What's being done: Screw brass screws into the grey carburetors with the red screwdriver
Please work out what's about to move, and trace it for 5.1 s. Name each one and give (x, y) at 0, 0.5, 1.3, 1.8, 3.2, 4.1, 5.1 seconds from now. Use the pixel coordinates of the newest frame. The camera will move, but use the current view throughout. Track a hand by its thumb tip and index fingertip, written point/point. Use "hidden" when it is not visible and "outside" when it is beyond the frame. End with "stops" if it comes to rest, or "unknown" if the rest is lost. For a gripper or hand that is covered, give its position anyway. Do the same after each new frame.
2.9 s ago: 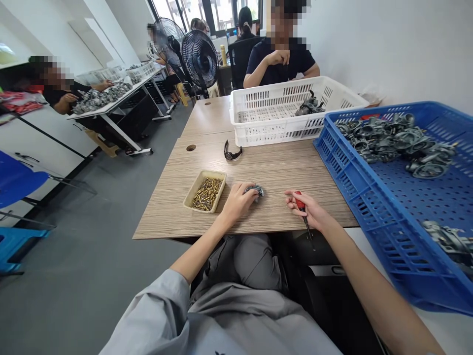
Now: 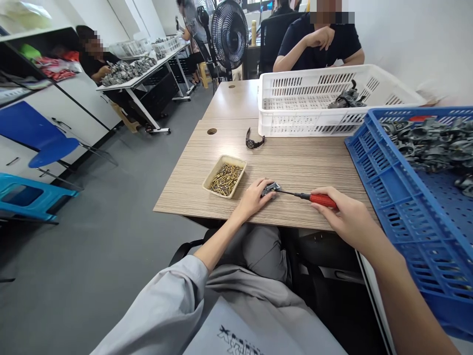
left hand: (275, 193)/(276, 182) (276, 194)/(269, 173) (275, 194)/(271, 179) stops

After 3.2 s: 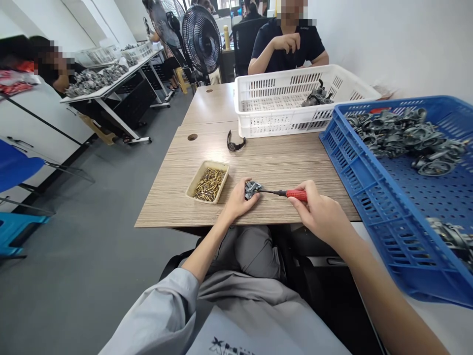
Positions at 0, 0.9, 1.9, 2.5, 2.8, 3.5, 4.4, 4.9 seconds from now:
red-handled screwdriver: (287, 193) (286, 195) (284, 196) (283, 195) (286, 194) (305, 186) (286, 190) (288, 189)
left hand: (258, 194)/(253, 180) (257, 194)/(252, 180) (257, 194)/(252, 181) (257, 193)/(253, 180) (257, 193)/(253, 180) (257, 192)/(260, 191) (257, 196)/(250, 177) (255, 195)/(252, 181)
right hand: (292, 198)/(297, 196) (289, 199)/(295, 199) (287, 200)/(293, 198) (286, 199)/(293, 198) (288, 195)/(296, 198) (308, 180)/(311, 185) (291, 191)/(292, 188) (291, 189)/(294, 188)

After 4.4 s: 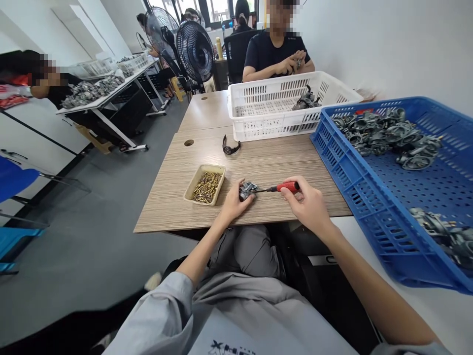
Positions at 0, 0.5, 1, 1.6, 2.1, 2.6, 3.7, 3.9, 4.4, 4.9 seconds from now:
left hand: (253, 196)/(245, 178) (251, 195)/(247, 182) (251, 194)/(248, 183) (249, 192)/(243, 190) (252, 200)/(246, 186) (251, 199)/(245, 181) stops
right hand: (283, 188)/(285, 185) (283, 187)/(286, 186) (275, 198)/(280, 196) (285, 189)/(288, 186) (283, 190)/(286, 188) (286, 191)/(287, 186) (288, 194)/(284, 187) (288, 196)/(283, 188) (282, 196)/(284, 188) (283, 195)/(283, 191)

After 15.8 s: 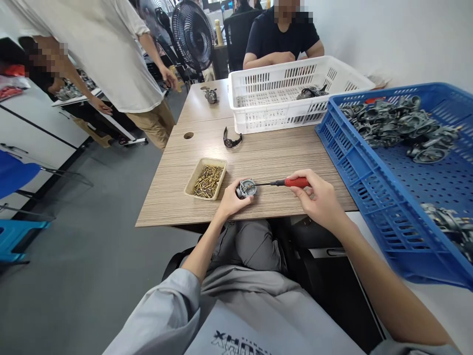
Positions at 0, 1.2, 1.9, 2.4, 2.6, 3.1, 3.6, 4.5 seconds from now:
grey metal carburetor: (247, 188) (250, 191) (249, 191) (248, 191) (248, 190) (249, 190) (248, 189) (237, 184)
red-handled screwdriver: (285, 182) (285, 187) (288, 184) (287, 186) (285, 188) (286, 193) (285, 191) (274, 182)
left hand: (253, 197)/(251, 181) (253, 200)/(253, 181) (253, 199)/(253, 180) (253, 199)/(252, 180) (253, 199)/(252, 180) (253, 199)/(252, 180) (253, 198)/(251, 180) (242, 187)/(240, 180)
right hand: (294, 187)/(289, 182) (294, 193)/(289, 187) (292, 186)/(296, 181) (290, 187)/(295, 184) (288, 191)/(291, 186) (287, 192)/(295, 193) (287, 194)/(294, 190) (276, 190)/(277, 181)

